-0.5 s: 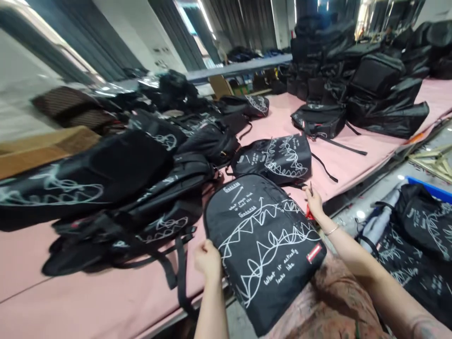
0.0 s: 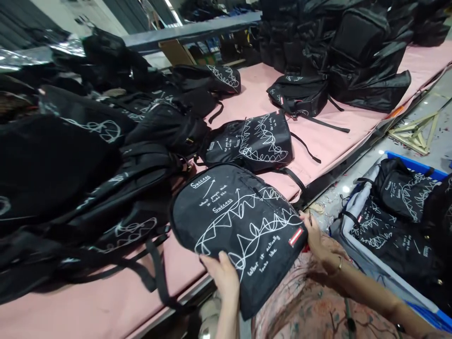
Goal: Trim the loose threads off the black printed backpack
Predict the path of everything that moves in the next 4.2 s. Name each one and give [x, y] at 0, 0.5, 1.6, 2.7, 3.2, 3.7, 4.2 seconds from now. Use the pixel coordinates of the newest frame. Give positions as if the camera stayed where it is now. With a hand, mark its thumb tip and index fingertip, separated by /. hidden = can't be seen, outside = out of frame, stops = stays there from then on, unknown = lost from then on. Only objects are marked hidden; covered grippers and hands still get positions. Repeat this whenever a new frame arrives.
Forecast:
red-handled thread snips: [307, 220] [327, 258] hidden [312, 267] [322, 229] [317, 223] [314, 224]

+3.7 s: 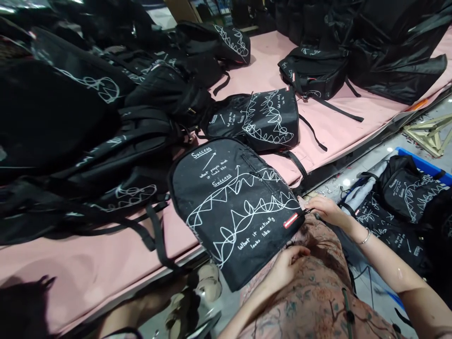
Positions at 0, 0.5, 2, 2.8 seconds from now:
red-handled thread snips: [314, 211] [312, 212] [313, 204] [308, 203]

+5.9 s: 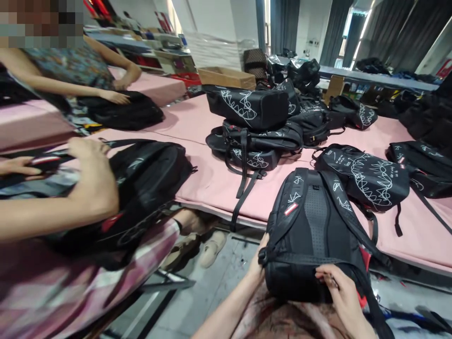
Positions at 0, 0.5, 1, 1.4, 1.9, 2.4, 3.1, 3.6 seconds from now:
black backpack with white print: [314, 235] [330, 238] [333, 235] stops
red-handled thread snips: [346, 290] [318, 273] [326, 265] [327, 245] [320, 249] stops
left hand: [268, 236]/[278, 231] [286, 255]/[289, 270] [304, 268]/[306, 254] [299, 258]/[299, 243] [300, 260]/[303, 247] [302, 263]/[303, 251] [303, 262]/[303, 250] [305, 265]/[304, 254]
right hand: [327, 279]/[316, 273] [307, 264]/[302, 262] [312, 259]/[306, 250] [327, 248]/[321, 239] [323, 248]/[318, 242] [324, 245]/[317, 246] [322, 249]/[317, 248] [321, 249]/[315, 247]

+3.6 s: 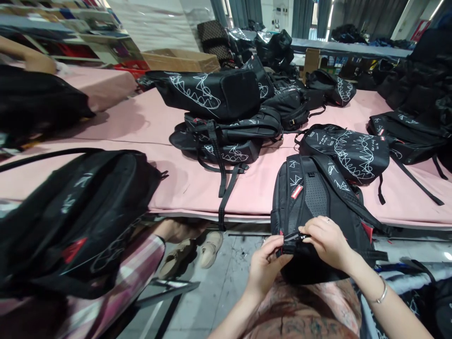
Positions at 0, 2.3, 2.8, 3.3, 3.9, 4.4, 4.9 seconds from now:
red-handled thread snips: [301, 236] hidden [291, 223] [292, 221] [288, 221] [298, 226] [300, 233]
right hand: [304, 236]/[300, 235] [318, 209]/[316, 205] [295, 226]/[290, 218] [298, 223]/[292, 218] [294, 224]/[288, 217] [288, 230]/[288, 218] [292, 221]/[298, 228]

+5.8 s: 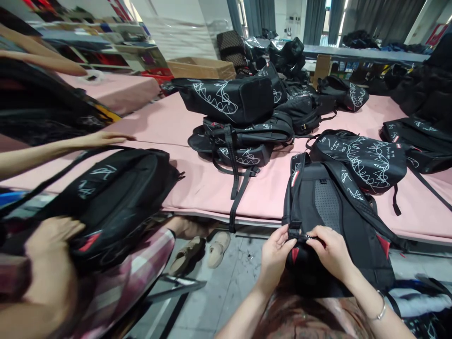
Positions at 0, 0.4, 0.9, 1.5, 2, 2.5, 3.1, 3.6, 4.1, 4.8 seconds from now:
red-handled thread snips: [314, 240] [312, 241] [313, 238] [311, 236] [340, 255] [310, 235] [301, 232] [300, 233] [302, 233] [318, 239]
left hand: [297, 240]/[294, 225] [298, 241]/[293, 225] [301, 243]/[297, 228] [298, 241]/[294, 226] [299, 241]/[296, 227] [294, 240]/[291, 226] [287, 237]/[289, 227] [289, 230]/[291, 234] [298, 238]/[294, 239] [299, 238]/[296, 236]
right hand: [310, 238]/[309, 242] [305, 240]/[299, 233] [302, 240]/[304, 245] [306, 235]/[305, 235] [327, 240]/[329, 255] [298, 229]/[299, 231] [291, 217]/[296, 221] [291, 221]/[296, 227] [292, 222]/[297, 229] [312, 242]/[311, 234]

